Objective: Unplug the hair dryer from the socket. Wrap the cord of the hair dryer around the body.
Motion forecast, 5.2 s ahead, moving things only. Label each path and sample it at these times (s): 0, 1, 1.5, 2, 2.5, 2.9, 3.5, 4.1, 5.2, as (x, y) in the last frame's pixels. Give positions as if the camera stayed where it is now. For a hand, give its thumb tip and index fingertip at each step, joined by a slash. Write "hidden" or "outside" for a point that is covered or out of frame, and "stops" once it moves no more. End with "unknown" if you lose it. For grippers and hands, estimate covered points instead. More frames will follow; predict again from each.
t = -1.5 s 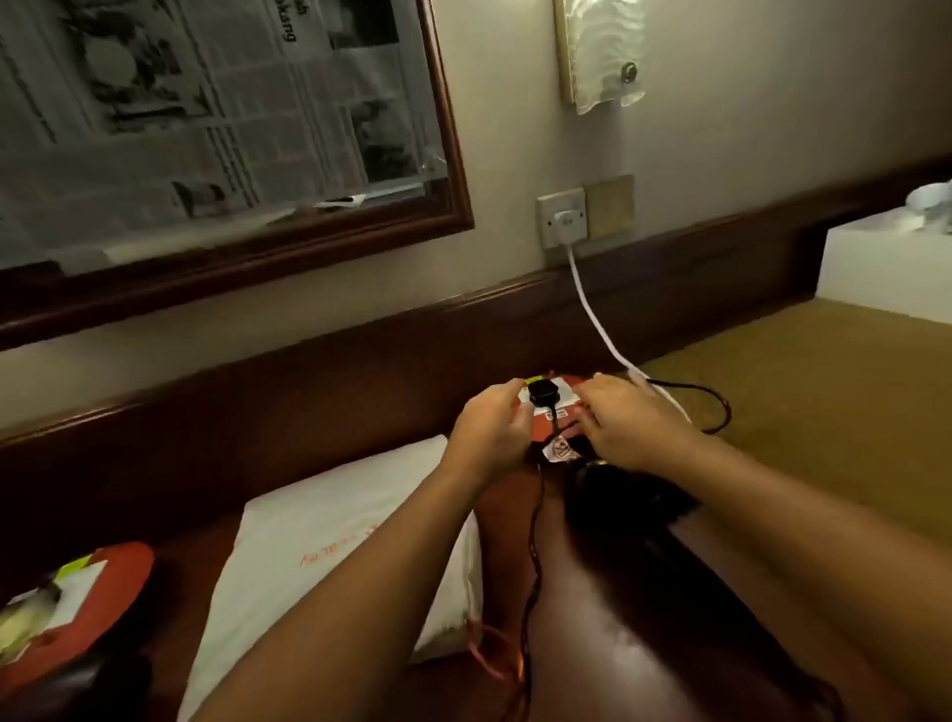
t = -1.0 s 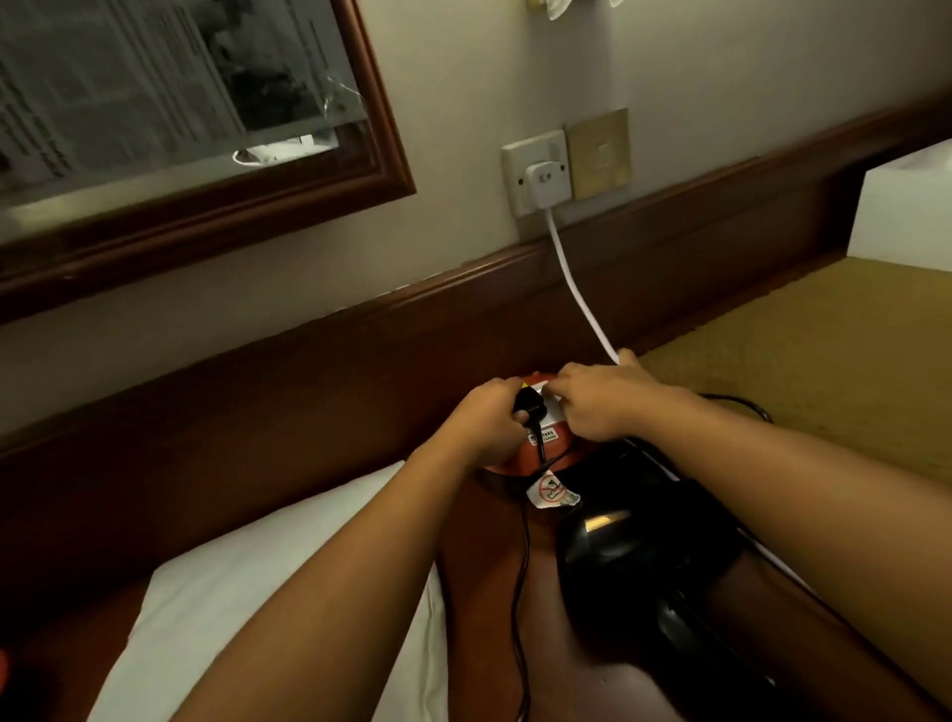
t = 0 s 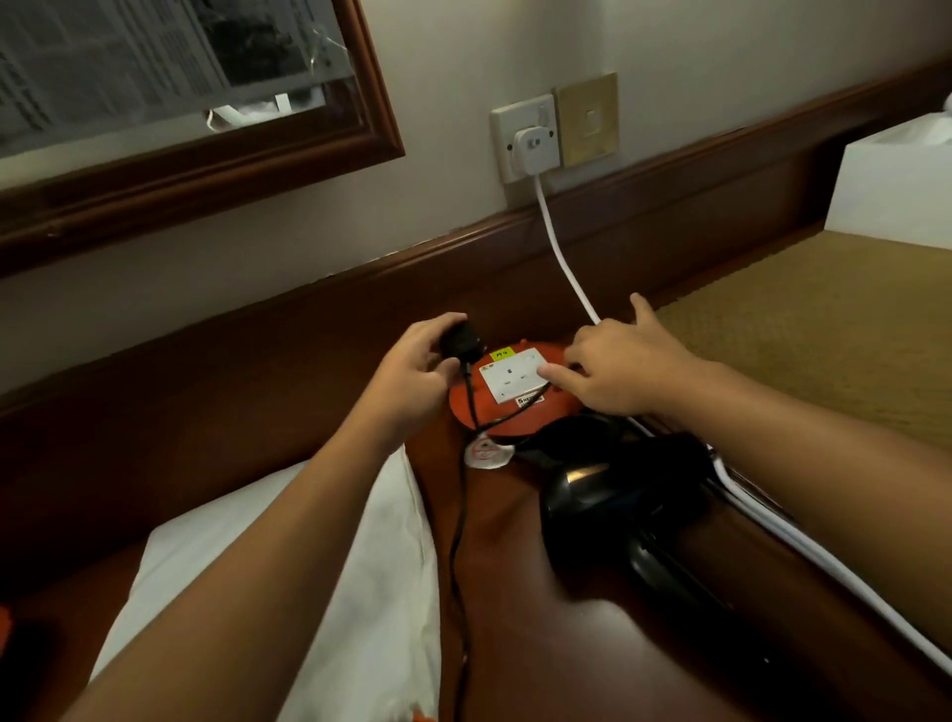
black hair dryer: (622, 521) (622, 521) (596, 522) (679, 597) (734, 666) (781, 673) (818, 673) (839, 654) (871, 658)
left hand: (448, 364)/(461, 319) (532, 559)/(545, 508) outside outside outside outside outside outside outside
right hand: (541, 363)/(578, 381) (775, 616)/(703, 593) (677, 716)/(586, 679) outside/(483, 670) outside outside outside/(517, 684) outside outside

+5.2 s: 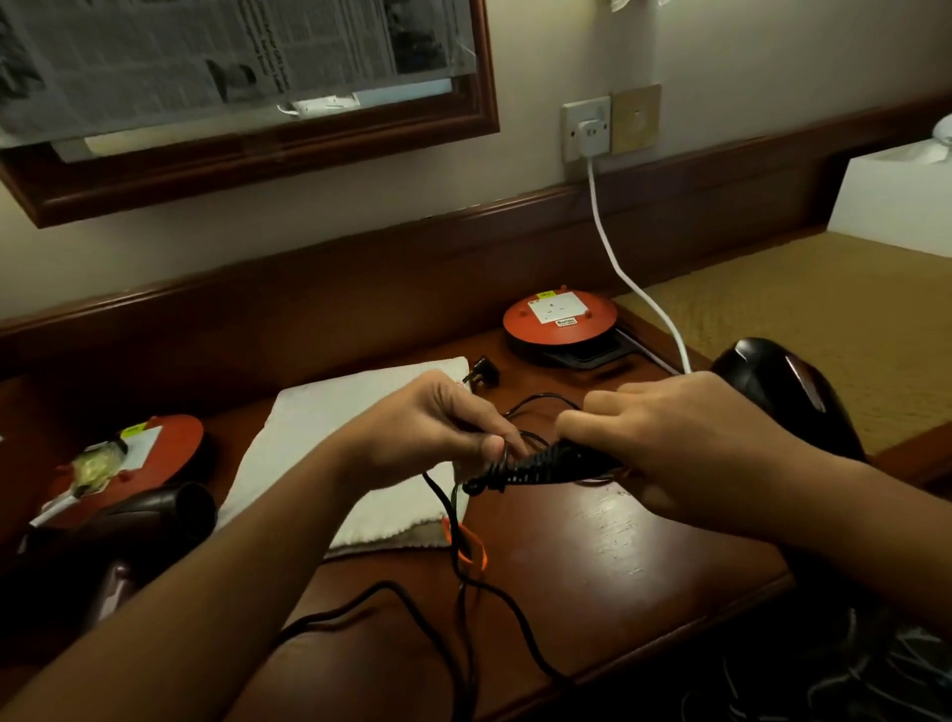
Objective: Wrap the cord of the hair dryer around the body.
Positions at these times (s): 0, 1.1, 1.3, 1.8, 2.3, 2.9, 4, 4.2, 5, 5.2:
black hair dryer: (759, 432) (787, 422) (798, 430) (795, 441) (810, 424) (793, 444) (757, 470) (763, 474) (784, 431) (798, 427)
left hand: (505, 450)/(523, 445) (537, 424)/(548, 445) (547, 447)/(574, 491) (514, 436)/(517, 426) (562, 458)/(586, 482) (535, 399)/(527, 429) (561, 372)/(548, 385) (514, 406)/(518, 439) (504, 417)/(530, 418) (557, 451)/(537, 491)
right hand: (617, 481)/(563, 437) (630, 460)/(590, 408) (628, 428)/(597, 375) (611, 474)/(561, 430) (635, 406)/(601, 361) (611, 474)/(576, 418) (584, 510)/(546, 462) (586, 459)/(579, 418) (592, 467)/(560, 420) (608, 406)/(596, 375)

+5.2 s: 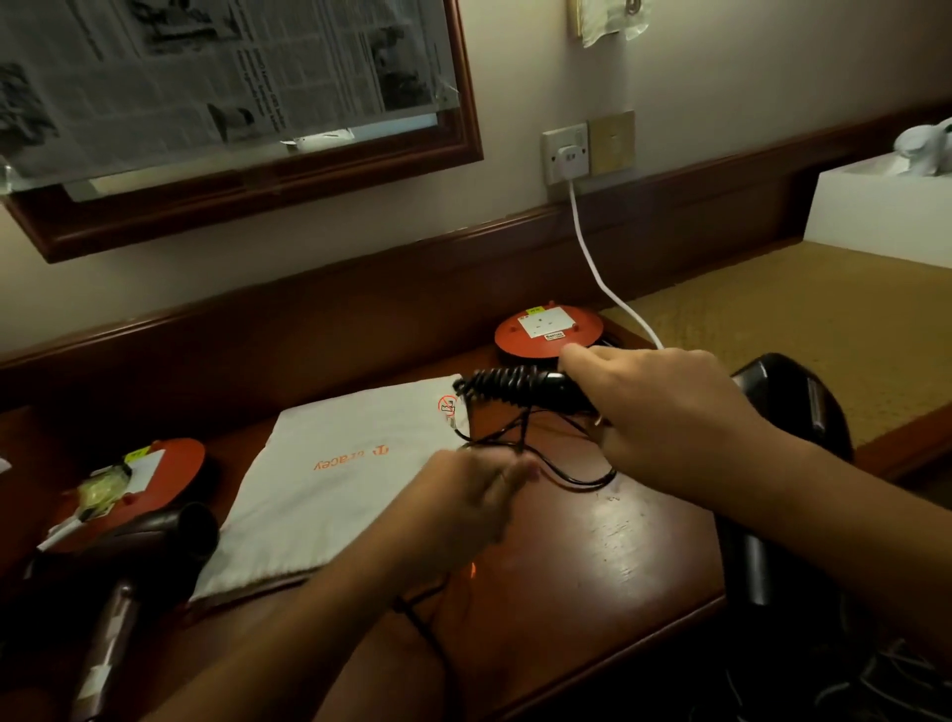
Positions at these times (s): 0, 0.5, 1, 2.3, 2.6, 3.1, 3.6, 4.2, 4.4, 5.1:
black hair dryer: (756, 424) (738, 431) (712, 421) (753, 405) (789, 394) (827, 402) (825, 387) (813, 388) (789, 394) (843, 358)
left hand: (538, 456)/(524, 496) (483, 418)/(506, 427) (503, 438)/(510, 475) (579, 426)/(549, 436) (554, 395)/(555, 401) (608, 442)/(615, 455) (588, 416)/(586, 413) (639, 430)/(630, 410) (564, 374)/(570, 368) (663, 410)/(636, 415)
right hand: (585, 412)/(572, 383) (568, 451)/(547, 437) (575, 444)/(559, 418) (616, 402)/(591, 376) (639, 434)/(606, 405) (661, 380)/(647, 345) (669, 431)/(628, 409) (655, 374)/(634, 344) (640, 398)/(612, 381) (676, 350)/(656, 323)

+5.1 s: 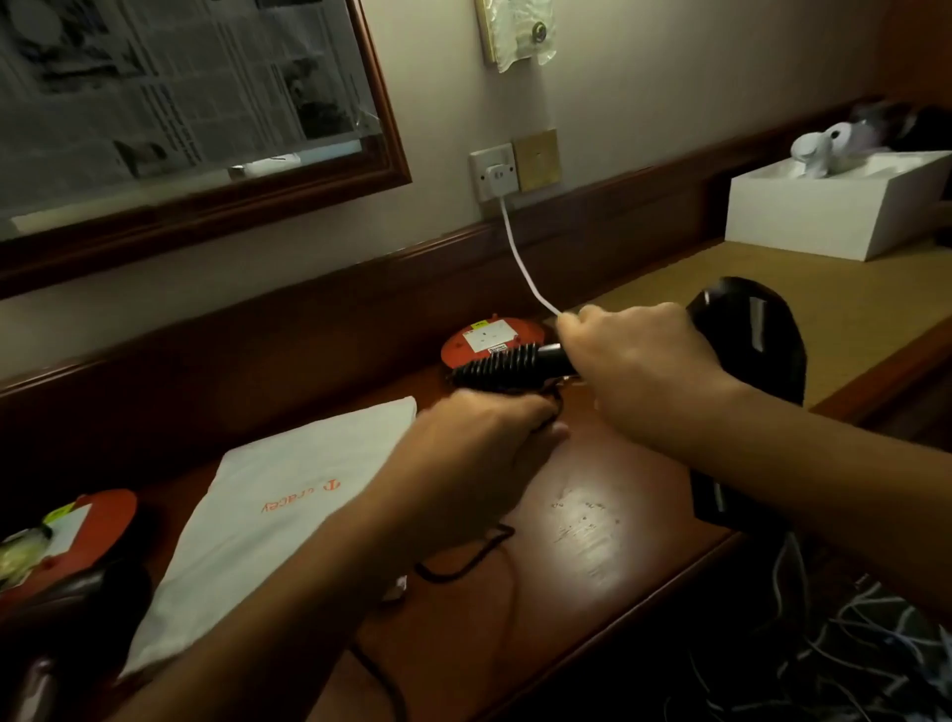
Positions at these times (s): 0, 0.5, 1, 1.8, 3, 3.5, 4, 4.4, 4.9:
black hair dryer: (726, 357) (745, 336) (712, 375) (711, 411) (725, 386) (694, 402) (676, 405) (631, 435) (504, 421)
left hand: (569, 420)/(552, 426) (516, 372)/(527, 375) (559, 417)/(534, 416) (530, 439)/(538, 470) (579, 537)/(587, 563) (479, 448)/(487, 431) (532, 556)/(527, 524) (500, 461)/(493, 442) (501, 442)/(509, 458)
right hand: (589, 359)/(569, 335) (611, 409)/(576, 388) (581, 391)/(557, 373) (614, 439)/(578, 422) (617, 399)/(582, 373) (576, 466)/(517, 437) (598, 418)/(567, 399) (553, 459)/(519, 452) (527, 451)/(492, 388)

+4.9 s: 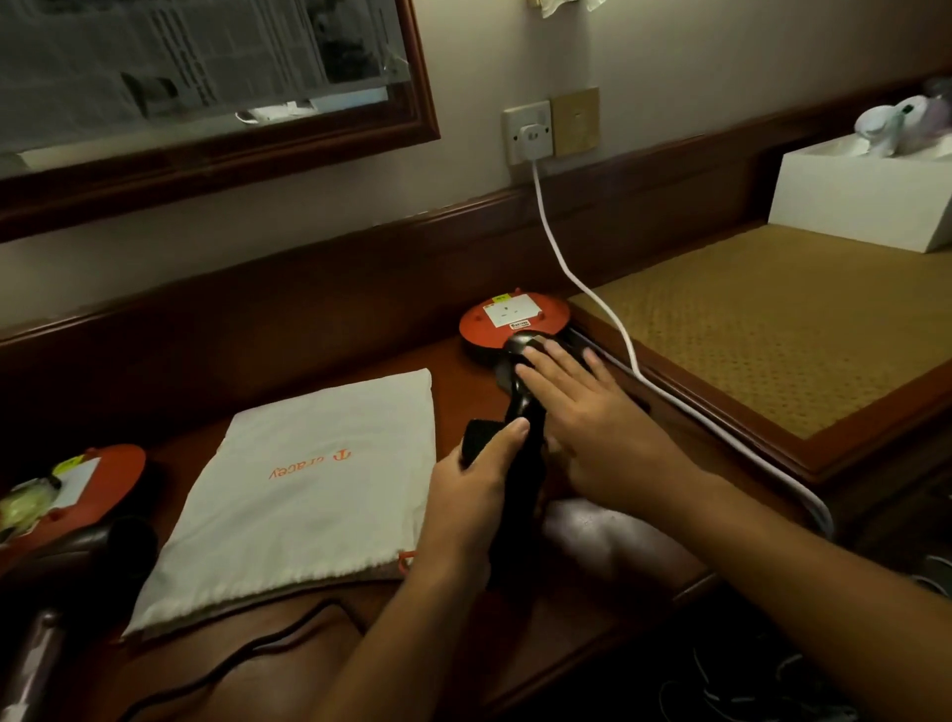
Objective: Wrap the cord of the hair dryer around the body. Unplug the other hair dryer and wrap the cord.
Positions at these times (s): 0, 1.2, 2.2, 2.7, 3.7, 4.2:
left hand: (527, 426)/(533, 443) (527, 470)/(517, 440) (157, 498)/(152, 439) outside (2, 463)/outside outside
right hand: (552, 436)/(519, 367) (615, 462)/(602, 430) (173, 526)/(178, 462) (74, 488)/(85, 476) (25, 486)/(67, 469) outside/(27, 562)

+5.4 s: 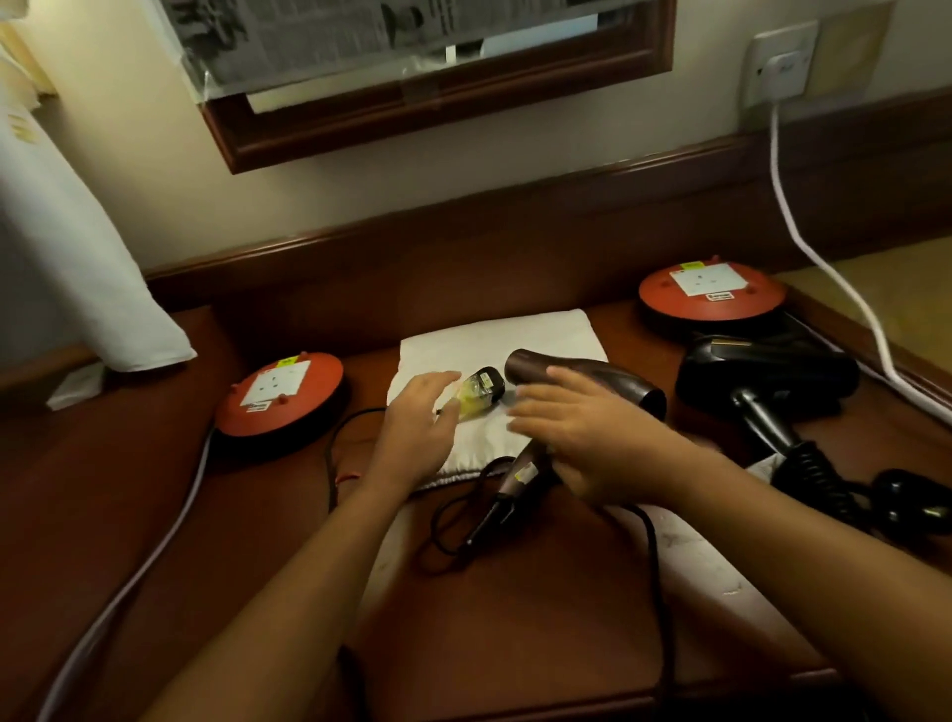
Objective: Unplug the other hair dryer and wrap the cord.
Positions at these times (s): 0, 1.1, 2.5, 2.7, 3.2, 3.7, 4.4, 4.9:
brown hair dryer: (573, 409) (603, 397) (620, 403) (618, 407) (635, 405) (630, 412) (638, 409) (643, 407)
left hand: (450, 401)/(455, 376) (483, 396)/(471, 395) (489, 425)/(479, 424) (473, 389)/(483, 393) (508, 458)/(508, 454) (499, 437)/(478, 447) (469, 414)/(479, 433) (524, 445)/(510, 452)
right hand: (556, 458)/(510, 423) (526, 398)/(517, 360) (545, 435)/(523, 408) (541, 424)/(525, 400) (553, 424)/(543, 390) (545, 446)/(530, 415) (556, 430)/(541, 402) (558, 424)/(545, 396)

